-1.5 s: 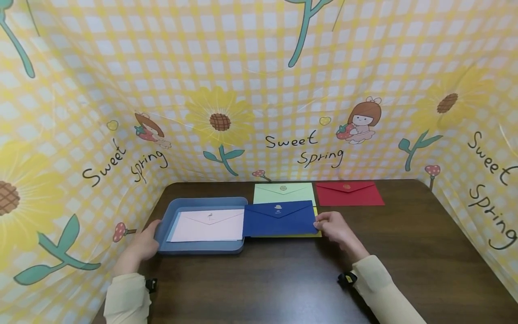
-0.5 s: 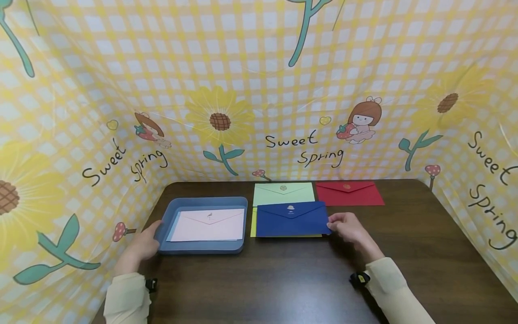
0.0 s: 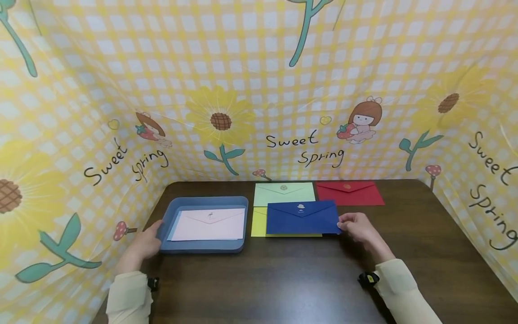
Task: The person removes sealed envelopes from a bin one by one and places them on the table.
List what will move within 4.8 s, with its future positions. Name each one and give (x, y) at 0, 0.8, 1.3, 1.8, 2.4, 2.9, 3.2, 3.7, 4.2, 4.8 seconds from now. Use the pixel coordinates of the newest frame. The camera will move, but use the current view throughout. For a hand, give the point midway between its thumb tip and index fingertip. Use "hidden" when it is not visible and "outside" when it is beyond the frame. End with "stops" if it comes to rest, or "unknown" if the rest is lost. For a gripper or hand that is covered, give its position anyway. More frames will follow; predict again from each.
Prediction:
dark blue envelope: (303, 218) (318, 219) (327, 220) (337, 220) (348, 222) (355, 223) stops
right hand: (327, 223) (343, 225) (353, 226) (362, 226) (374, 228) (381, 230) (385, 229) (387, 226) (384, 226) (371, 231)

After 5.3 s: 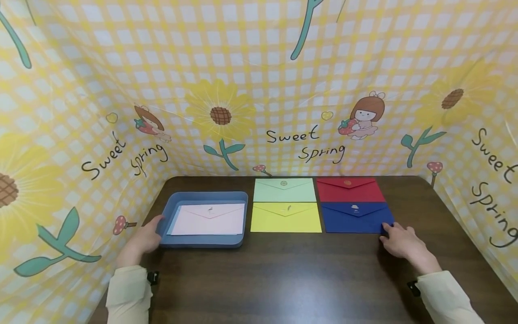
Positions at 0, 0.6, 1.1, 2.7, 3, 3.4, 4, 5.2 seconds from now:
left hand: (153, 224) (153, 224) (153, 224) (170, 227) (171, 227) (171, 227) (168, 228) (166, 230)
right hand: (372, 230) (371, 230) (371, 229) (308, 210) (295, 209) (268, 218) (228, 231) (221, 225)

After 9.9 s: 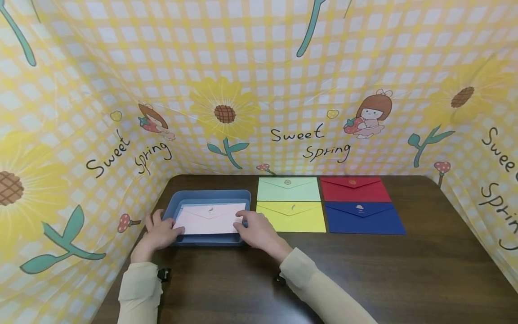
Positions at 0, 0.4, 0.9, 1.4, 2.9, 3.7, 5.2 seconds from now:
pale pink envelope: (210, 219) (211, 217) (214, 217) (215, 217) (223, 218) (227, 221) (240, 220)
left hand: (172, 228) (173, 224) (176, 225) (177, 226) (183, 226) (184, 227) (180, 225)
right hand: (227, 219) (230, 218) (234, 218) (240, 215) (250, 215) (253, 220) (264, 218)

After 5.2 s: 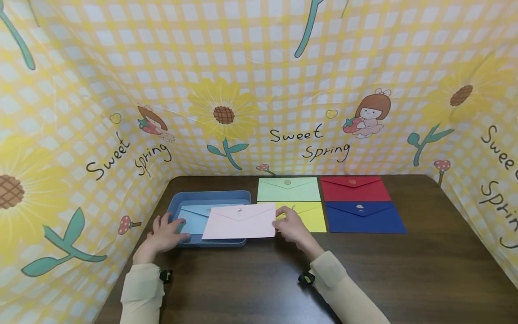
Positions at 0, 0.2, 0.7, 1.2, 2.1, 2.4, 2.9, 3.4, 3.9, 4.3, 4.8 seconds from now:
pale pink envelope: (240, 221) (242, 221) (249, 220) (254, 220) (260, 219) (266, 218) (272, 219) (277, 219) (284, 221) (287, 222) (290, 227)
right hand: (265, 219) (267, 218) (274, 218) (279, 218) (286, 216) (291, 216) (297, 216) (303, 217) (309, 220) (312, 222) (315, 226)

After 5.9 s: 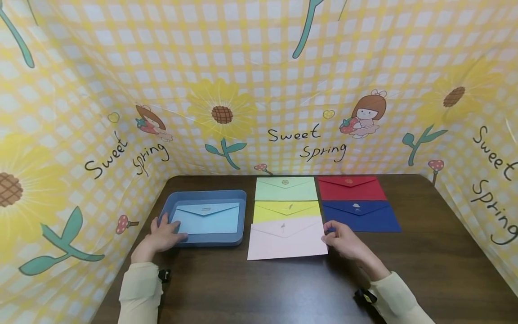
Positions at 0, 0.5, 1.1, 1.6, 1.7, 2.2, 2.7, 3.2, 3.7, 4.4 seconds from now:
pale pink envelope: (287, 238) (287, 244) (287, 247) (289, 249) (289, 248) (291, 254) stops
right hand: (313, 234) (313, 242) (314, 249) (316, 249) (315, 247) (318, 252) (320, 252) (320, 251) (304, 253) (304, 258)

